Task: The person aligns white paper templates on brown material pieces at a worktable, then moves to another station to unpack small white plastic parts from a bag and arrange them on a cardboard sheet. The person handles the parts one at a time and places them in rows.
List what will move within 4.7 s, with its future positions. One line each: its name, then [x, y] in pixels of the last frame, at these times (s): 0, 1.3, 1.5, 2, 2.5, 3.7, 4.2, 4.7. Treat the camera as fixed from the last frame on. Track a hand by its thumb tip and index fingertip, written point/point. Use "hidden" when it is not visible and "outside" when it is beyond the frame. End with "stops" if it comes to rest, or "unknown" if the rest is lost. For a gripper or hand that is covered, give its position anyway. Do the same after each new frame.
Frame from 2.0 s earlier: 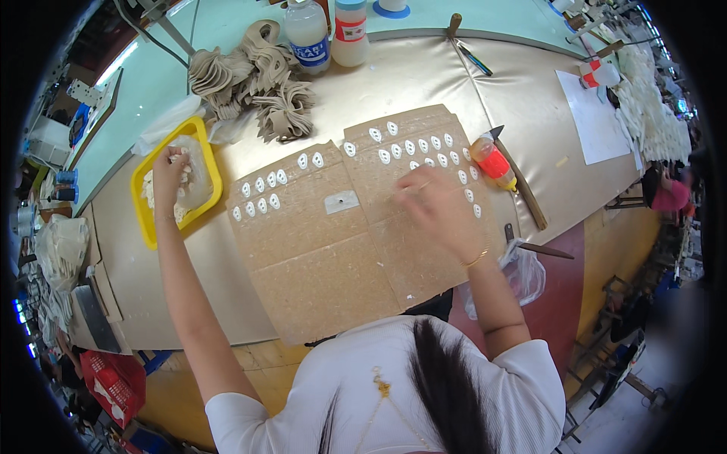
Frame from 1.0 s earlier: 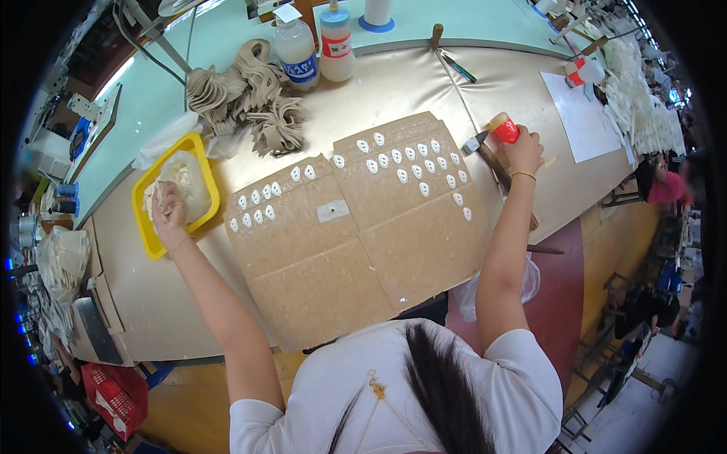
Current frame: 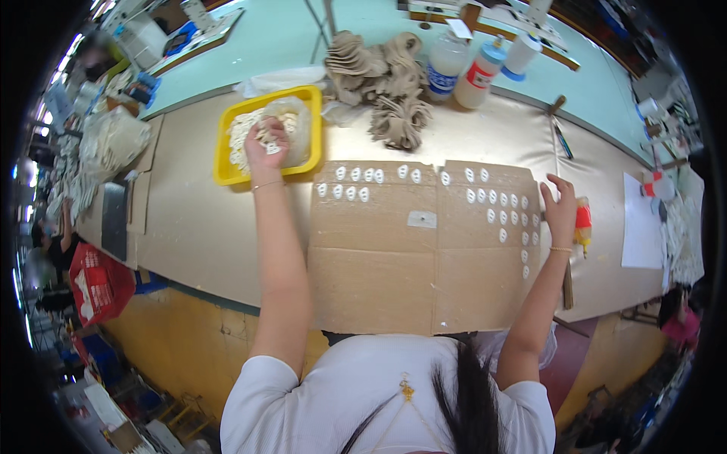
cardboard sheet with white parts in uneven rows: [485, 246] [481, 252] [480, 250] [495, 251] [560, 188] [555, 178] stops
cardboard sheet with grey patch and two rows of white parts: [373, 246] [373, 246] [370, 250] [366, 257] [387, 248] [394, 250] [404, 250] [405, 247]
handful of small white plastic parts: [269, 141] [344, 147] hidden hidden hidden hidden hidden [384, 257]
left hand: [256, 124]/[262, 121] [353, 126]/[358, 137] [420, 159]/[414, 155] [407, 167]/[403, 165] [445, 162]/[437, 161] [320, 244]/[326, 245] [333, 241]/[339, 242] [384, 230]/[405, 246]
right hand: [541, 183]/[548, 175] [453, 157]/[453, 157] [447, 154]/[451, 159] [486, 154]/[490, 159] [638, 122]/[633, 126] [473, 237]/[476, 222] [477, 233]/[478, 216] [417, 252]/[416, 235]

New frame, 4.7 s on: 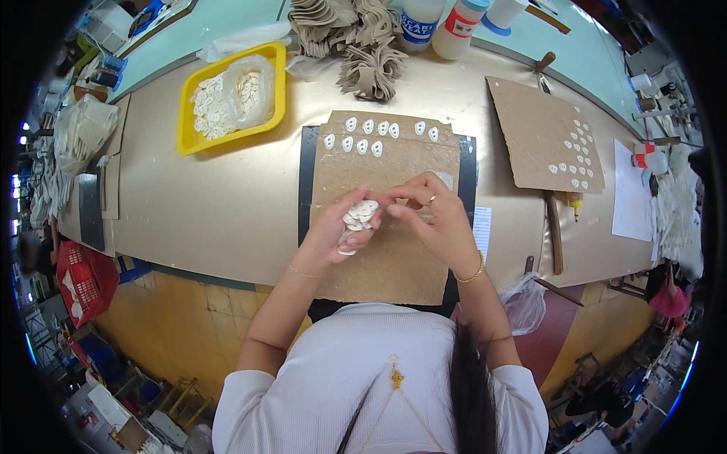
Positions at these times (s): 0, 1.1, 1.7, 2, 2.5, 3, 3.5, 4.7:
handful of small white plastic parts: [359, 217] [365, 225] [357, 223] [356, 222] [357, 223] [347, 216] [342, 215] [350, 213]
small white plastic part: hidden hidden hidden hidden [374, 206] [363, 194] [349, 130] [337, 127]
left hand: [358, 187]/[382, 203] [369, 190]/[389, 212] [362, 196]/[382, 211] [362, 197]/[385, 202] [369, 201]/[374, 203] [352, 187]/[355, 197] stops
right hand: [395, 209]/[393, 191] [392, 211]/[390, 197] [420, 121]/[418, 122] [414, 132]/[415, 127] [408, 125]/[409, 115] [362, 200]/[364, 189] [347, 130]/[357, 126] [375, 194]/[386, 195]

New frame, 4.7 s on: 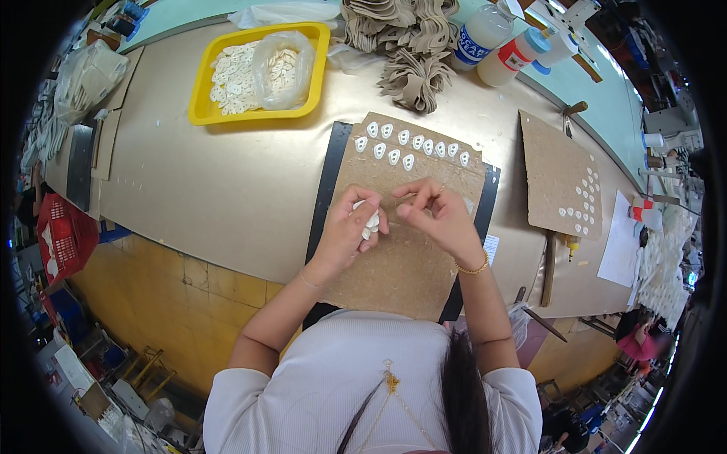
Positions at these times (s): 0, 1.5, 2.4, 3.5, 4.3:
handful of small white plastic parts: [369, 221] [357, 216] [360, 236] [363, 231] [376, 236]
small white plastic part: hidden [380, 207] [439, 172] stops
left hand: [373, 195]/[376, 200] [377, 206]/[374, 203] [367, 207]/[379, 212] [358, 201]/[388, 201] [383, 211]/[402, 205]
right hand: [400, 208]/[410, 211] [423, 163]/[424, 160] [441, 174]/[444, 171] [437, 169]/[440, 162] [451, 178]/[450, 174]

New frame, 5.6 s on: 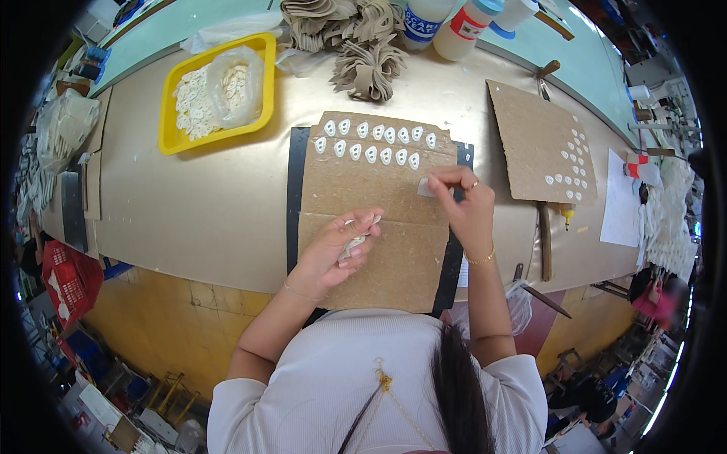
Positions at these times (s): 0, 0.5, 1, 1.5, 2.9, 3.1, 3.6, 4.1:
handful of small white plastic parts: [357, 239] [356, 242] [357, 239] [363, 245] [363, 249] [367, 244] [362, 241] [348, 262]
small white plastic part: hidden [378, 223] [381, 221] [424, 201] [439, 163] stops
small white plastic part: hidden hidden hidden hidden hidden [417, 194] [457, 134] [446, 145]
left hand: [367, 217]/[381, 214] [371, 223]/[380, 216] [372, 222]/[374, 223] [374, 219]/[382, 225] [375, 226]/[383, 227] [374, 216]/[389, 224] [364, 213]/[386, 217] [349, 234]/[373, 242]
right hand: [429, 184]/[433, 180] [433, 166]/[435, 165] [409, 207]/[404, 190] [423, 206]/[422, 196] [390, 231]/[391, 221] [422, 186]/[423, 184] [448, 138]/[458, 130] [349, 209]/[348, 194]

